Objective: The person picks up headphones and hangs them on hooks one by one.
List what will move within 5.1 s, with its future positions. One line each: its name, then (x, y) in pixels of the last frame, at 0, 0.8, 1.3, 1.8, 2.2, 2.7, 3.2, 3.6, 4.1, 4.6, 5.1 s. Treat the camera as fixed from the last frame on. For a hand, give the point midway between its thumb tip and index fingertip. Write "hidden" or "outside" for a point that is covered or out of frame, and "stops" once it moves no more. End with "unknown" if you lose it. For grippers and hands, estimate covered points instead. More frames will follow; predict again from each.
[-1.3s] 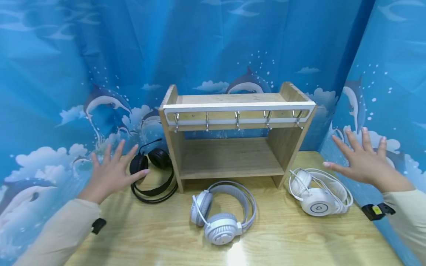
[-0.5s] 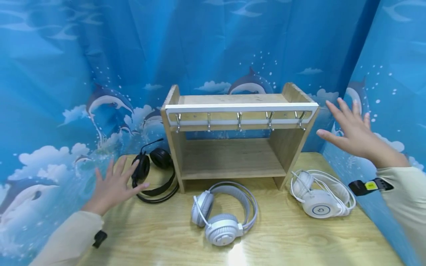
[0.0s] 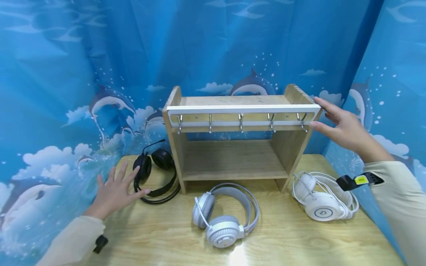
black headphones: (156, 175) (156, 175) (156, 175) (156, 175) (156, 174) (155, 174) (155, 174) (154, 173) (152, 173) (150, 169) (148, 166)
left hand: (142, 178) (149, 188) (158, 194) (162, 195) (168, 199) (169, 198) (167, 198) (162, 195) (158, 196) (151, 185) (142, 170)

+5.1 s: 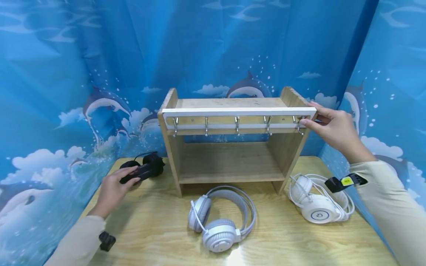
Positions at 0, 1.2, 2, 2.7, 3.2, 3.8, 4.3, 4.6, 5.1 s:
black headphones: (143, 169) (136, 184) (139, 186) (144, 185) (154, 182) (168, 172) (171, 166) (172, 165) (175, 168)
left hand: (137, 173) (125, 161) (130, 162) (136, 159) (144, 153) (159, 141) (164, 132) (165, 129) (167, 132)

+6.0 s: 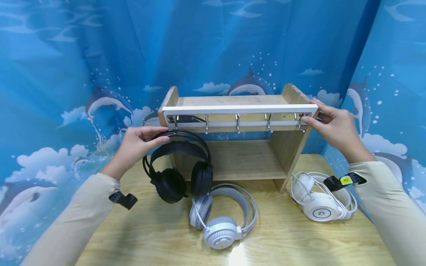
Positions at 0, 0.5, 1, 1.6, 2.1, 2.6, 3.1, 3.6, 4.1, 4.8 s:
left hand: (167, 134) (167, 134) (160, 134) (148, 124) (155, 106) (167, 107) stops
right hand: (307, 108) (306, 108) (307, 108) (307, 108) (307, 108) (307, 108) (307, 108) (308, 108) (308, 136) (287, 177)

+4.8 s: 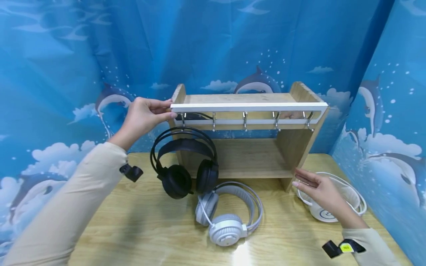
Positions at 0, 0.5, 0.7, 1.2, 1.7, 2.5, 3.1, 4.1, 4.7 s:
white and gray headset with microphone: (229, 214) (229, 214) (229, 214) (229, 214) (229, 214) (228, 214) (234, 214) (242, 215) (242, 215)
right hand: (294, 176) (280, 199) (276, 205) (263, 210) (259, 209) (259, 209) (266, 206) (275, 207) (271, 207)

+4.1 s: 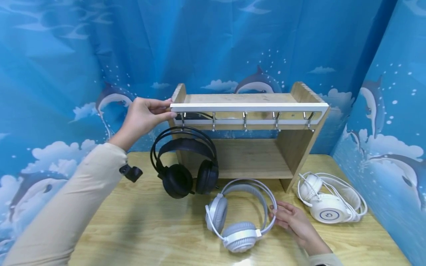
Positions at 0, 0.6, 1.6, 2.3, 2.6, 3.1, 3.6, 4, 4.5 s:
white and gray headset with microphone: (241, 216) (241, 215) (249, 212) (254, 203) (257, 195) (254, 181) (253, 170) (251, 169) (250, 164)
right hand: (275, 208) (271, 208) (280, 204) (287, 190) (292, 179) (289, 162) (286, 151) (283, 150) (280, 149)

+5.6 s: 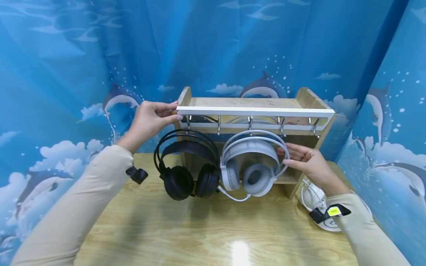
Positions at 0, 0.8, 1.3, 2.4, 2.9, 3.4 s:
right hand: (283, 154) (298, 160) (320, 172) unknown

